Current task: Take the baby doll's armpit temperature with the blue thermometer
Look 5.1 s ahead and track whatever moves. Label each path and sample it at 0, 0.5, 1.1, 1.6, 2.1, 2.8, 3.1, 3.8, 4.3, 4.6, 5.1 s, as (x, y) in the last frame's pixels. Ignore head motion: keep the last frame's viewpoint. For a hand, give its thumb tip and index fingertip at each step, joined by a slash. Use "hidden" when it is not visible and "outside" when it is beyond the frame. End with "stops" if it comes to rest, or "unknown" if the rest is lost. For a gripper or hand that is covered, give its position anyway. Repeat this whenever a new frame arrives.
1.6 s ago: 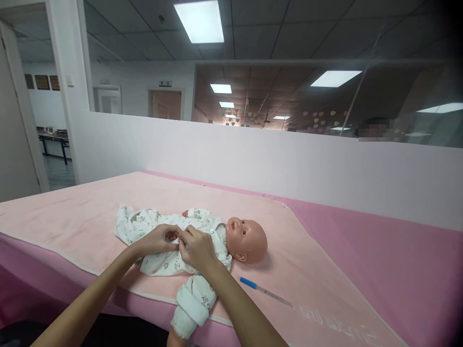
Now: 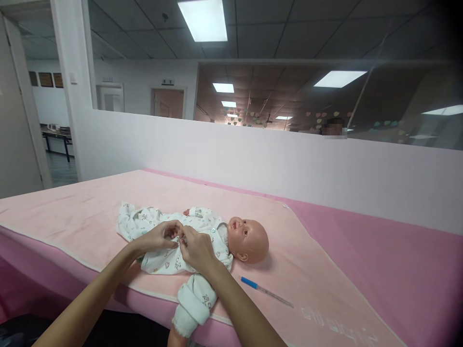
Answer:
left hand: (177, 244)/(180, 236) (176, 242)/(180, 235) (177, 239)/(181, 232) (176, 237)/(182, 235) (174, 242)/(183, 237) (175, 241)/(182, 236) (176, 239)/(181, 236) (177, 235)/(177, 235) (179, 233)/(178, 231) (177, 223)/(175, 221) (212, 218)/(211, 220)
right hand: (184, 240)/(180, 235) (182, 237)/(182, 234) (183, 235)/(181, 232) (184, 235)/(182, 232) (184, 238)/(182, 235) (184, 237)/(181, 233) (184, 235)/(181, 232) (186, 234)/(184, 235) (190, 240)/(186, 233) (259, 280)/(253, 266) (287, 301)/(279, 303)

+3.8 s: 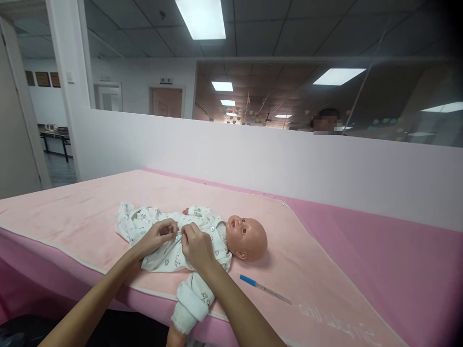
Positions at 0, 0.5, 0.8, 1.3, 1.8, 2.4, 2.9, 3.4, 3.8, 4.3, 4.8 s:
thermometer with blue cap: (265, 289) (265, 289) (265, 289) (270, 296) (290, 169) (268, 135) (299, 130) (268, 149) (247, 175) (259, 234) (269, 281)
left hand: (176, 234)/(176, 234) (178, 232)/(177, 230) (176, 222)/(174, 220) (211, 217)/(210, 219) (210, 217)/(210, 220) (209, 216)/(209, 219) (209, 216)/(209, 219) (209, 216)/(209, 219) (210, 216)/(210, 220) (210, 218)/(210, 221) (213, 228)/(213, 229)
right hand: (185, 233)/(183, 233) (189, 239)/(185, 232) (258, 277)/(252, 263) (285, 298)/(278, 300) (320, 159)/(320, 176) (266, 141)/(281, 158) (278, 141)/(292, 159) (281, 147)/(296, 167) (267, 166)/(280, 186) (273, 164)/(287, 183) (282, 264)/(293, 293)

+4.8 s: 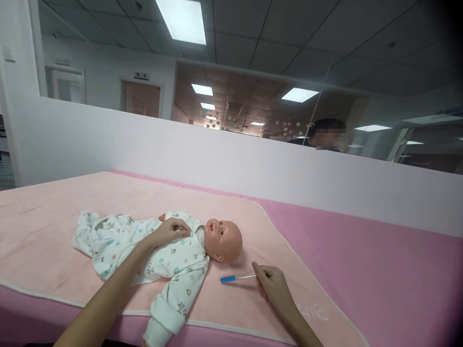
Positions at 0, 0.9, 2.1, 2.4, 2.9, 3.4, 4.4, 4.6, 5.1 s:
left hand: (191, 232)/(191, 233) (189, 229)/(191, 229) (188, 227)/(189, 231) (189, 227)/(190, 230) (188, 227)/(189, 231) (184, 220)/(185, 223) (167, 236)/(171, 233) (164, 236)/(167, 227) (164, 233)/(165, 226)
right hand: (254, 260)/(263, 285) (186, 237)/(178, 224) (188, 238)/(187, 226) (188, 236)/(188, 226) (189, 233)/(186, 226) (193, 234)/(186, 229) (169, 239)/(167, 240) (169, 239)/(166, 242) (166, 238)/(161, 238)

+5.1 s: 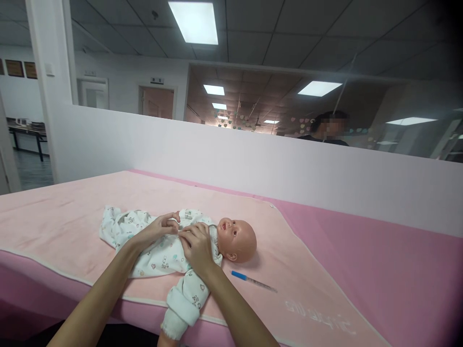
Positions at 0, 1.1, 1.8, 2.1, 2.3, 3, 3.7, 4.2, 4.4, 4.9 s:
left hand: (179, 230)/(179, 223) (182, 229)/(181, 229) (166, 222)/(167, 223) (159, 236)/(161, 236) (163, 236)/(163, 236) (163, 235)/(167, 233) (163, 239)/(164, 238) (174, 226)/(161, 236) (196, 221)/(196, 222) (204, 223)/(204, 225)
right hand: (181, 235)/(176, 235) (182, 235)/(180, 230) (187, 231)/(184, 233) (188, 231)/(185, 232) (188, 231)/(184, 233) (187, 232)/(184, 233) (187, 232)/(184, 233) (203, 237)/(198, 233) (244, 259)/(242, 255) (269, 289)/(264, 290)

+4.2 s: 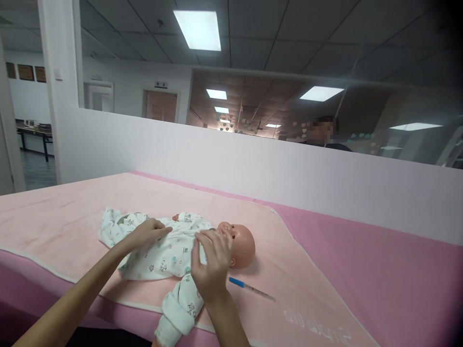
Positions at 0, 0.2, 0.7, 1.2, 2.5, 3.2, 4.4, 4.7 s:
thermometer with blue cap: (252, 289) (252, 289) (251, 291) (216, 230) hidden hidden hidden hidden
left hand: (172, 229)/(159, 238) (194, 224)/(194, 225) (203, 227)/(203, 228) (196, 212)/(196, 213) (191, 220)/(196, 220) (189, 224)/(197, 216) stops
right hand: (200, 241)/(195, 236) (241, 265)/(239, 260) (267, 296)/(262, 297) (228, 230)/(223, 238) (201, 225)/(198, 217) (221, 233)/(215, 235) (241, 221)/(235, 222) (241, 221)/(234, 224)

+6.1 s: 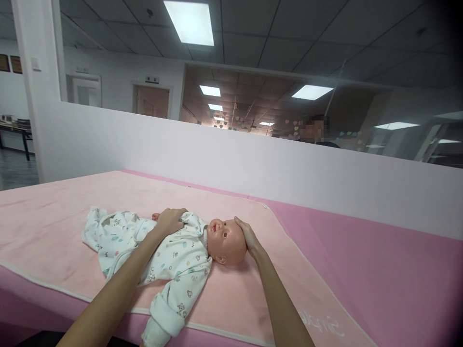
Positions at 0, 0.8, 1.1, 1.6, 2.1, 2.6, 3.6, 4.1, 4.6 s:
thermometer with blue cap: hidden hidden hidden hidden hidden (202, 216) (217, 245) (240, 286) (243, 289)
left hand: (180, 221)/(188, 213) (183, 212)/(191, 203) (198, 235)/(203, 224) (189, 211)/(192, 209) (187, 208)/(191, 206) (189, 210)/(192, 209) (195, 223)/(197, 221) (194, 222)/(196, 221) (193, 220)/(196, 219)
right hand: (235, 216)/(227, 220) (234, 217)/(228, 223) (234, 216)/(227, 223) (234, 216)/(227, 223) (195, 219)/(193, 222) (212, 210)/(206, 212) (238, 246)/(234, 242) (247, 275)/(243, 270) (193, 233)/(185, 229)

